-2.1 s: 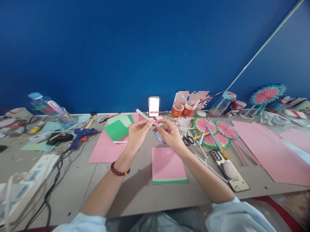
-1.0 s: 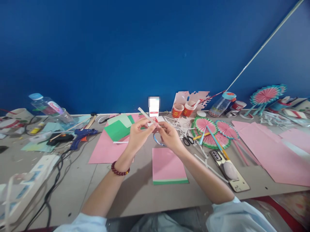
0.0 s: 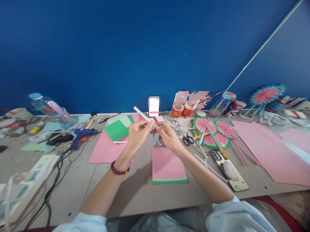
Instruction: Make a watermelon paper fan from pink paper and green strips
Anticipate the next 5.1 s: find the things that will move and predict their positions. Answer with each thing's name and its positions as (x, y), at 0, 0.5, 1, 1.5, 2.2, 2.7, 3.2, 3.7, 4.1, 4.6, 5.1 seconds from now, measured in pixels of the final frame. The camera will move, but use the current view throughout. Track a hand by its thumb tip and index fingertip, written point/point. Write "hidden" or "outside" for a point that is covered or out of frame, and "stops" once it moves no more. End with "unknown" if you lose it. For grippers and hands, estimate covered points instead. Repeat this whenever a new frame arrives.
left hand: (154, 122)/(154, 128) (154, 122)/(153, 128) (154, 122)/(153, 128) (157, 125)/(158, 127) (155, 124)/(154, 128) (155, 123)/(154, 128) (155, 123)/(157, 128) (161, 127)/(161, 127) (160, 127)/(157, 131) stops
right hand: (156, 127)/(156, 129) (156, 127)/(154, 132) (156, 127)/(153, 130) (158, 126)/(156, 126) (158, 129)/(157, 131) (157, 128)/(159, 131) (157, 127)/(158, 130) (165, 125)/(159, 126) (165, 126)/(159, 125) (163, 126)/(158, 127) (166, 123)/(162, 129)

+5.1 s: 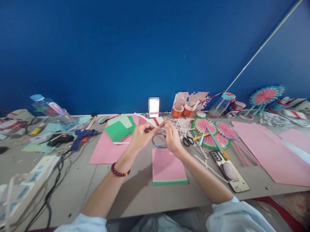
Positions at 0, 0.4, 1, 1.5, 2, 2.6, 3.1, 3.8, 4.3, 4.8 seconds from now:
roll of double-sided tape: (160, 139) (156, 133) (156, 133) (160, 132) hidden hidden hidden (159, 132) (163, 126) (162, 128)
green paper strip with white tape: (149, 121) (145, 117) (147, 117) (147, 120) (146, 117) (139, 124) (139, 128) (145, 121) (143, 119) (158, 127)
left hand: (161, 129)/(157, 134) (155, 124)/(153, 129) (155, 124)/(152, 130) (157, 125)/(156, 129) (159, 127)/(159, 128) (161, 128)/(160, 129) (162, 129)/(160, 129) (157, 125)/(158, 126) (157, 124)/(154, 129) (164, 136)/(161, 140)
right hand: (166, 124)/(162, 130) (158, 125)/(159, 135) (156, 128)/(153, 131) (159, 128)/(156, 131) (162, 130)/(161, 132) (164, 130)/(164, 133) (163, 130)/(166, 134) (166, 124)/(167, 128) (163, 123)/(164, 128) unknown

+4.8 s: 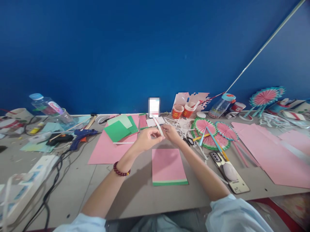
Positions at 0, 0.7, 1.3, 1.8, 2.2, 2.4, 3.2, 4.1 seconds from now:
green paper strip with white tape: (158, 127) (165, 125) (167, 133) (164, 131) (164, 128) (164, 124) (168, 129) (165, 138)
left hand: (164, 137)/(161, 140) (165, 142)/(161, 145) (163, 150)/(159, 153) (164, 147)/(161, 150) (165, 149)/(159, 149) (166, 138)/(162, 143) (167, 144)/(162, 145) (159, 129)/(158, 132)

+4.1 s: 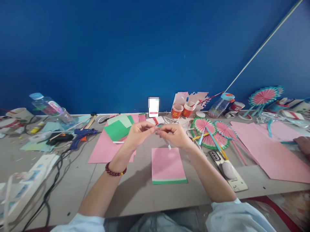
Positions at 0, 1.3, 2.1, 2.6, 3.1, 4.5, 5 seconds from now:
green paper strip with white tape: (165, 137) (158, 128) (159, 128) (160, 127) (162, 117) (161, 127) (163, 127)
left hand: (158, 128)/(157, 131) (157, 129)/(156, 130) (156, 129)/(158, 131) (157, 130)/(158, 131) (151, 122)/(150, 123) (154, 124)/(153, 126) (155, 125)/(155, 127)
right hand: (158, 132)/(157, 135) (161, 129)/(160, 128) (162, 128)/(157, 130) (164, 128)/(162, 129) (176, 113)/(178, 117) (160, 126)/(161, 125) (161, 126)/(162, 127)

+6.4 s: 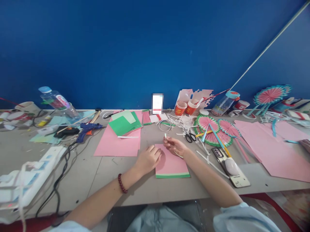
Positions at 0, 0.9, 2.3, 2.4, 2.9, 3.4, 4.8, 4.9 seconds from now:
green paper strip with white tape: (172, 147) (172, 150) (166, 150) stops
left hand: (159, 155)/(159, 153) (164, 165)/(164, 158) (168, 170)/(165, 157) stops
right hand: (166, 139)/(167, 139) (164, 141)/(166, 142) (159, 146)/(160, 145) stops

